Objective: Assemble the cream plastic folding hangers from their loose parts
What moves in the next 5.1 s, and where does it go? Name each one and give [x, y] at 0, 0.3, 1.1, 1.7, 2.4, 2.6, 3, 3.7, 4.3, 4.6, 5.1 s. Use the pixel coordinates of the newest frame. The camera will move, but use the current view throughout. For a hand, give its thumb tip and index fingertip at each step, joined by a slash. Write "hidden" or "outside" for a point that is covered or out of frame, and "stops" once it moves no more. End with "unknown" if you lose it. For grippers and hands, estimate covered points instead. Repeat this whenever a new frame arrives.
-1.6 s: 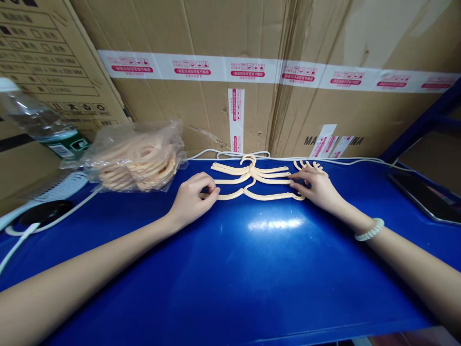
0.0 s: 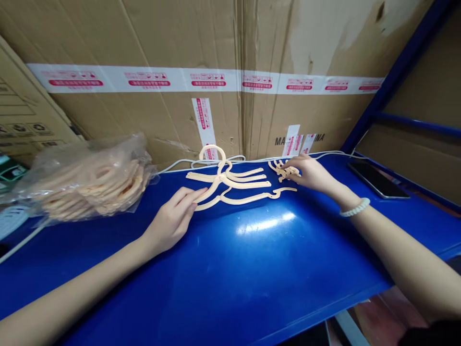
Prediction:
cream plastic hanger: [220, 177] [219, 176] [216, 176] [216, 180] [218, 178] [216, 175] [214, 175] [218, 202] [218, 201] [224, 199] [223, 201]
small cream hanger end piece: hidden [287, 171] [279, 145] [283, 168] [284, 168] [284, 165] [290, 158] [281, 193] [277, 194] [281, 194] [286, 195]
left hand: [195, 204]/[209, 189] [194, 203]/[209, 190] [190, 200]/[202, 191] [190, 201]/[202, 194] [190, 202]/[204, 194] [193, 202]/[202, 192] [192, 203]/[197, 199] [187, 215]/[187, 217] [193, 213]/[202, 206] [194, 211]/[205, 204] [192, 208]/[201, 201]
right hand: [284, 174]/[281, 171] [284, 177]/[281, 178] [278, 164]/[281, 161] [271, 179]/[275, 179] [265, 184]/[275, 183] [267, 178]/[273, 180] [282, 163]/[279, 162] [280, 195]/[281, 192] [263, 203]/[260, 196] [271, 202]/[270, 197] [273, 182]/[272, 181]

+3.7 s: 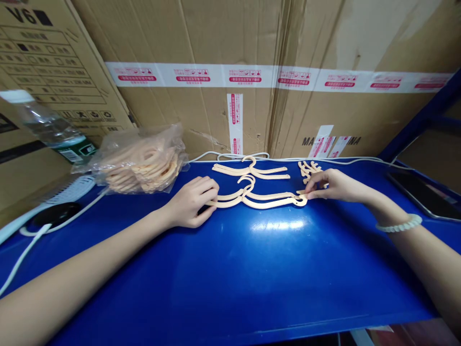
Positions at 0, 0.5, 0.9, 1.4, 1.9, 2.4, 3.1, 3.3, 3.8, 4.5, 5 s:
cream plastic hanger: [249, 171] [249, 171] [249, 171] [249, 171] [249, 171] [249, 171] [249, 171] [249, 171] [249, 171] [253, 172] [270, 155]
small cream hanger end piece: [306, 196] [302, 196] [306, 197] [311, 199] [312, 197] [315, 203] [311, 206] stops
left hand: [214, 204]/[214, 206] [219, 203]/[226, 198] [220, 202]/[229, 196] [219, 198]/[227, 193] [220, 204]/[224, 197] [217, 201]/[224, 197] [216, 192]/[219, 192] [211, 183]/[214, 184] [212, 185]/[216, 186] [214, 188]/[218, 188] [211, 181]/[216, 180]
right hand: [305, 198]/[305, 196] [287, 204]/[283, 196] [294, 204]/[293, 199] [300, 184]/[297, 183] [316, 163]/[315, 164] [323, 160]/[323, 160] [315, 165]/[314, 165] [309, 169]/[308, 168] [300, 180]/[292, 175] [289, 182]/[285, 182] [296, 181]/[303, 182]

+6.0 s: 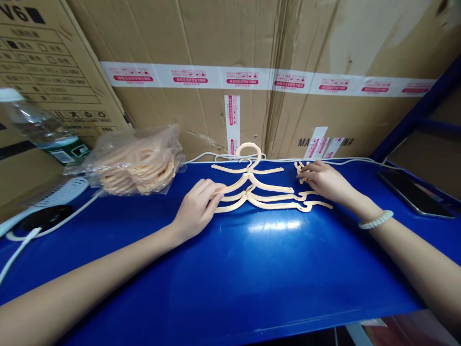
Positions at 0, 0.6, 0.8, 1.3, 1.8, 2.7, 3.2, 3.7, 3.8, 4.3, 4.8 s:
cream plastic hanger: [249, 174] [245, 172] [243, 170] [242, 171] [246, 177] [248, 176] [242, 170] [246, 193] [246, 197] [246, 210] [248, 198]
small cream hanger end piece: [304, 172] [313, 164] [304, 167] [313, 164] [303, 169] [311, 168] [316, 160] [321, 169] [317, 181] [315, 210] [312, 199]
left hand: [222, 193]/[227, 191] [219, 190]/[224, 189] [218, 188]/[223, 188] [217, 189]/[222, 189] [218, 191]/[223, 191] [219, 192]/[225, 192] [220, 192]/[219, 190] [218, 202]/[217, 203] [217, 207]/[215, 209] [214, 215]/[209, 220] [220, 205]/[214, 210]
right hand: [306, 177]/[298, 177] [314, 158]/[314, 159] [310, 159]/[307, 161] [297, 173]/[299, 174] [291, 179]/[295, 183] [290, 180]/[300, 183] [301, 169]/[295, 168] [317, 169]/[313, 168] [317, 181]/[313, 180] [317, 210]/[319, 209] [315, 200]/[318, 200]

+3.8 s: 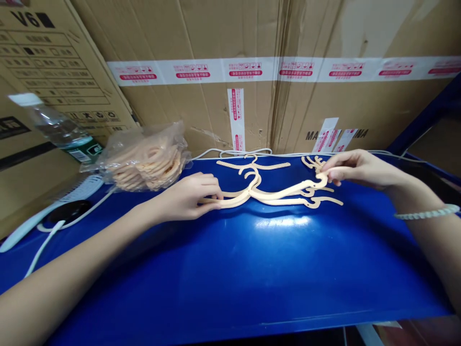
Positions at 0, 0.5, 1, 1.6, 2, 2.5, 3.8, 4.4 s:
cream plastic hanger: [250, 192] [251, 206] [253, 194] [253, 190] stops
small cream hanger end piece: [326, 176] [324, 207] [321, 195] [318, 189] [319, 188] [318, 192] stops
left hand: [221, 203]/[219, 204] [219, 211]/[214, 215] [225, 201]/[219, 206] [224, 195]/[220, 198] [224, 195]/[223, 198] [225, 197]/[225, 200] [227, 232]/[227, 233] [224, 238]/[227, 233]
right hand: [326, 176]/[322, 174] [326, 207]/[329, 206] [324, 196]/[327, 196] [319, 189]/[322, 189] [319, 191]/[321, 188] [316, 168]/[319, 169] [316, 158]/[321, 162] [309, 164]/[309, 167]

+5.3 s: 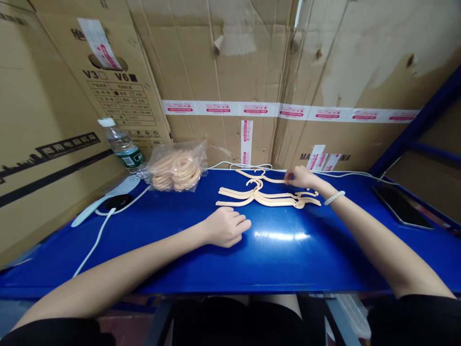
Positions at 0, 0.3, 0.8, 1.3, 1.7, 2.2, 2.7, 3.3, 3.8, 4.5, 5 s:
cream plastic hanger: [262, 177] [276, 167] [251, 185] [252, 192] [251, 193] [251, 193] [252, 193] [251, 195] [253, 193] [248, 188] [249, 192]
small cream hanger end piece: hidden hidden hidden hidden [311, 188] [315, 180] [293, 181] [305, 186] [299, 189] [308, 188] [312, 192]
left hand: [240, 230]/[240, 230] [233, 215]/[237, 215] [232, 205]/[240, 194] [231, 208]/[244, 198] [231, 210]/[245, 199] [231, 209]/[244, 198] [231, 208]/[243, 198] [229, 205]/[239, 200] [229, 205]/[239, 201] [232, 205]/[240, 197] [228, 199]/[231, 200]
right hand: [287, 182]/[286, 183] [302, 179]/[304, 179] [283, 203]/[284, 204] [309, 183]/[306, 182] [307, 188]/[300, 187] [316, 172]/[315, 170] [296, 187]/[299, 177] [292, 190]/[292, 194] [287, 195]/[291, 198] [289, 190]/[293, 192] [311, 183]/[312, 184]

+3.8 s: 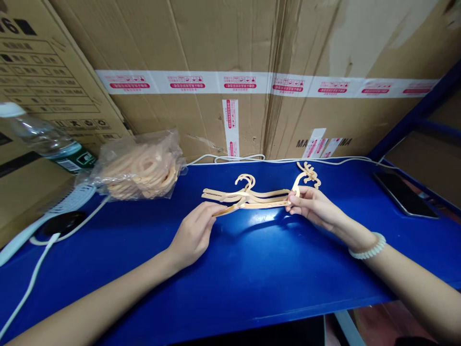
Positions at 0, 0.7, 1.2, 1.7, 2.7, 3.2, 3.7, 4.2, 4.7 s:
cream plastic hanger: [245, 191] [245, 191] [245, 191] [245, 191] [245, 191] [245, 191] [245, 191] [250, 179] [246, 178]
cream plastic hanger: [244, 195] [244, 195] [244, 195] [244, 195] [244, 195] [244, 195] [244, 195] [246, 182] [245, 179]
cream plastic hanger: [243, 199] [243, 199] [243, 199] [243, 199] [243, 199] [243, 199] [243, 199] [245, 186] [244, 182]
cream plastic hanger: [243, 200] [238, 193] [240, 197] [245, 206] [240, 191] [240, 191] [240, 191] [243, 190] [243, 185]
small cream hanger end piece: [305, 196] [305, 196] [305, 196] [305, 196] [305, 196] [305, 196] [305, 196] [301, 184] [301, 178]
small cream hanger end piece: [305, 199] [305, 199] [305, 199] [305, 199] [305, 199] [305, 199] [305, 199] [301, 187] [301, 180]
small cream hanger end piece: [297, 183] [308, 181] [311, 184] [308, 201] [297, 189] [301, 192] [301, 192] [303, 192] [303, 186]
left hand: [214, 216]/[227, 210] [218, 217]/[228, 206] [212, 210]/[217, 209] [213, 216]/[218, 218] [218, 212]/[219, 198] [217, 212]/[219, 199] [218, 213]/[220, 199] [219, 218]/[223, 199] [224, 216]/[225, 197]
right hand: [287, 198]/[292, 200] [290, 193]/[294, 194] [317, 182]/[316, 180] [307, 201]/[309, 201] [311, 173]/[307, 166] [315, 173]/[311, 175] [275, 210]/[275, 181] [271, 219]/[272, 184] [273, 208]/[270, 180]

